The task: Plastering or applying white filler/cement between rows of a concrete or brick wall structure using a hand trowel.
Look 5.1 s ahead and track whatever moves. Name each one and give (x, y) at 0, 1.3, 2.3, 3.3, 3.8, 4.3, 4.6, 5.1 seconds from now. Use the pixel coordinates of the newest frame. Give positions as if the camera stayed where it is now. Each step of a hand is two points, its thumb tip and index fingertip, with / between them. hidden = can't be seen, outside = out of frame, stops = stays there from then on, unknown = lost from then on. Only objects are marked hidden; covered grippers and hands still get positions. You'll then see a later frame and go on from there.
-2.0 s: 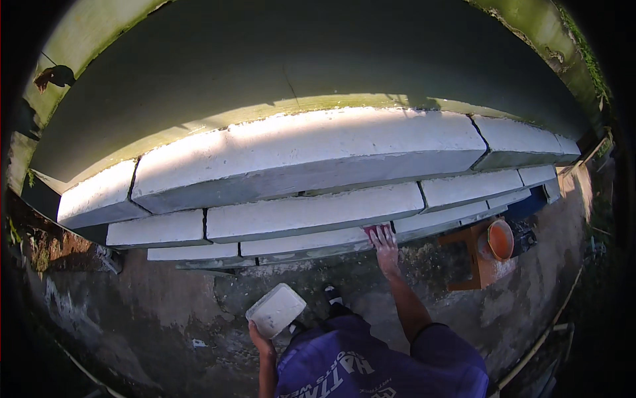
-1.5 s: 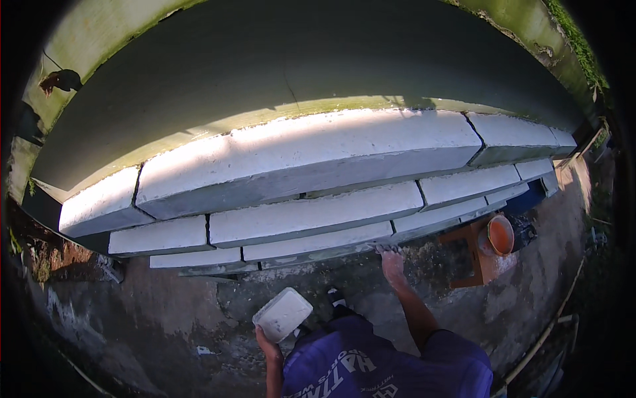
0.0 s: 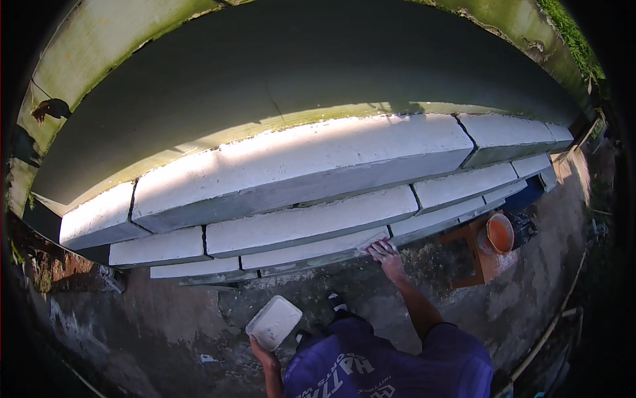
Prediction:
white plastic tray: (273, 322) (288, 316) (286, 323) (289, 318) (292, 318) (293, 318) (289, 320) (286, 323)
red-handled plaster scraper: (375, 243) (360, 238) (335, 266) (379, 230) (386, 240) (378, 255) (379, 229) (375, 245)
left hand: (249, 337)/(256, 326) (262, 329)/(269, 319) (260, 337)/(268, 326) (262, 332)/(269, 322) (265, 333)/(272, 323) (265, 332)/(273, 322) (262, 332)/(269, 323) (259, 336)/(267, 326)
right hand: (374, 258)/(367, 248) (357, 257)/(351, 245) (336, 280)/(327, 268) (377, 237)/(368, 229) (387, 252)/(380, 243) (377, 267)/(372, 256) (376, 242)/(369, 230) (373, 260)/(369, 248)

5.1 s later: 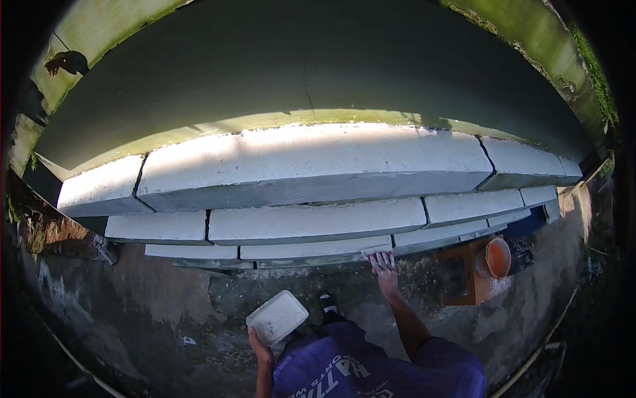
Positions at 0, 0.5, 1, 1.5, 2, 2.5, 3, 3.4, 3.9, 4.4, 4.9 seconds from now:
red-handled plaster scraper: (377, 252) (372, 259) (388, 243) (385, 240) (368, 241) (355, 244) (351, 268) (376, 241) (388, 240) (380, 244) (373, 271)
right hand: (373, 267)/(370, 254) (370, 272)/(366, 259) (386, 256)/(382, 243) (381, 250)/(377, 239) (362, 251)/(359, 236) (352, 261)/(348, 247) (352, 282)/(346, 269) (373, 253)/(369, 241) (381, 250)/(380, 236) (374, 262)/(373, 247) (370, 285)/(367, 271)

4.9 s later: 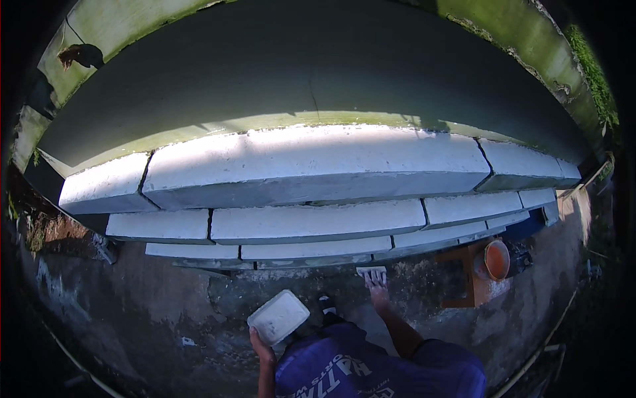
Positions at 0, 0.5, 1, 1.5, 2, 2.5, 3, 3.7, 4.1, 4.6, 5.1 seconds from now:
white plastic tray: (278, 317) (277, 305) (291, 315) (282, 327) (273, 315) (270, 310) (250, 327) (221, 344) (219, 338) (216, 331) (224, 336)
red-handled plaster scraper: (372, 273) (356, 283) (285, 302) (280, 312) (275, 298) (290, 275) (303, 253) (280, 257) (295, 257) (291, 261) (267, 258)
left hand: (250, 329)/(258, 320) (251, 316)/(258, 309) (257, 318)/(261, 311) (250, 328)/(258, 321) (243, 323)/(250, 316) (241, 325)/(247, 316) (231, 346)/(236, 337) (201, 358)/(209, 348) unknown
right hand: (369, 287)/(366, 273) (366, 287)/(368, 278) (299, 306)/(287, 295) (289, 310)/(282, 299) (286, 296)/(284, 291) (301, 277)/(297, 268) (313, 259)/(311, 249) (282, 273)/(271, 261) (297, 268)/(289, 255) (292, 271)/(285, 259) (267, 270)/(259, 259)

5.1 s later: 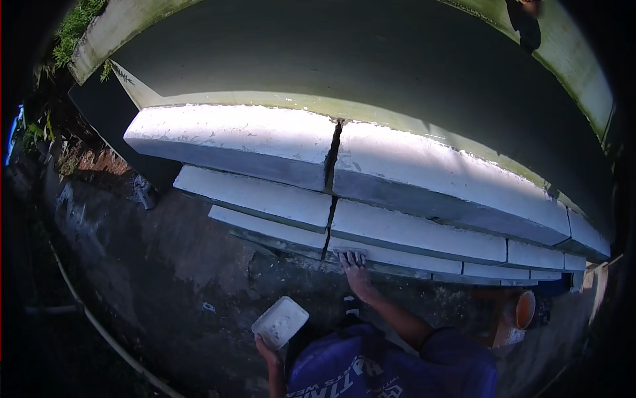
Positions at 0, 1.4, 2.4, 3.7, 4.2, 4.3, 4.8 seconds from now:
white plastic tray: (280, 322) (290, 324) (293, 316) (336, 299) (305, 304) stops
red-handled plaster scraper: (350, 255) (370, 274) (394, 279) (362, 287) (430, 268) (429, 266) (400, 266)
left hand: (255, 335)/(263, 325) (264, 337)/(272, 327) (265, 323)/(273, 314) (313, 302)/(311, 295) (277, 309)/(286, 301) stops
right hand: (346, 267)/(342, 254) (371, 280)/(366, 268) (392, 288)/(390, 277) (369, 293)/(371, 284) (429, 275)/(433, 274) (432, 272)/(438, 271) (400, 277)/(403, 266)

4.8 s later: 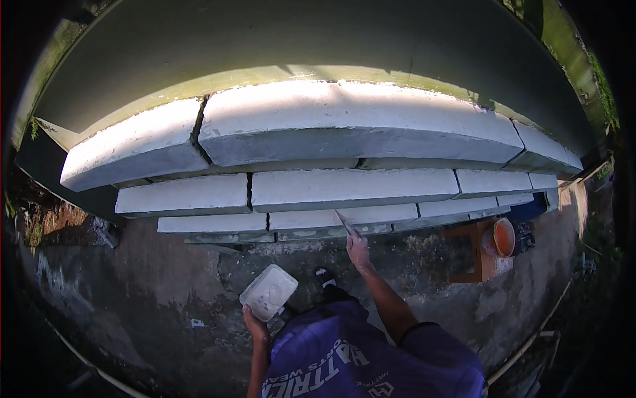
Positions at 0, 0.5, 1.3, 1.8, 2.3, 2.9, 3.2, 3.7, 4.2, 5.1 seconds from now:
white plastic tray: (268, 293) (264, 294) (266, 295) (269, 296) (268, 296) (269, 296) (271, 296) (271, 298) (271, 301) (275, 313)
red-handled plaster scraper: (347, 225) (349, 227) (341, 229) (329, 232) (371, 223) (377, 217) (321, 243) (393, 216) (325, 245) (353, 289)
left hand: (243, 307)/(250, 297) (239, 308)/(247, 297) (241, 309)/(249, 299) (244, 310)/(251, 300) (242, 311)/(251, 301) (244, 310)/(251, 300) (246, 310)/(254, 300) (246, 311)/(253, 302) (245, 315)/(253, 305) (246, 319)/(255, 312)
right hand: (351, 236)/(350, 224) (343, 241)/(341, 225) (342, 240)/(339, 227) (330, 241)/(328, 229) (360, 229)/(362, 216) (367, 226)/(367, 215) (328, 248)/(322, 234) (385, 221)/(385, 213) (333, 259)/(326, 244) (359, 289)/(364, 286)

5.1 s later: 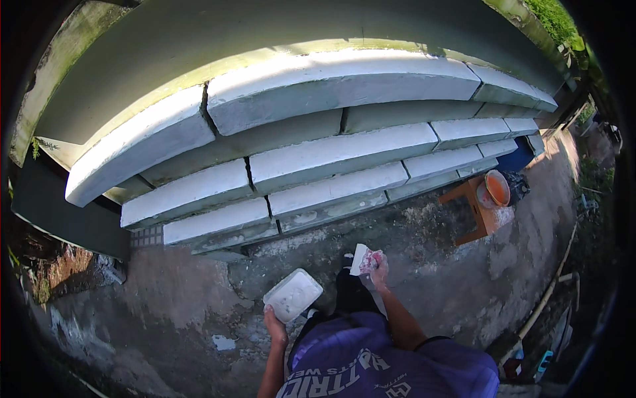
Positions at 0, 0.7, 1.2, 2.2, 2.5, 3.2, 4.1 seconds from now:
white plastic tray: (293, 296) (336, 280) (349, 288) (353, 258) (361, 252) (355, 255) (388, 235)
red-handled plaster scraper: (365, 261) (378, 227) (376, 208) (382, 238) (379, 232) (361, 237) (399, 223)
left hand: (266, 307)/(274, 299) (316, 296)/(316, 292) (334, 303)/(333, 299) (338, 274)/(331, 273) (338, 262)/(331, 262) (328, 249)/(325, 247) (363, 239)/(356, 239)
right hand: (371, 259)/(374, 256) (383, 221)/(381, 213) (379, 203)/(380, 197) (390, 231)/(380, 220) (391, 227)/(379, 212) (381, 235)/(367, 227) (410, 220)/(400, 213)

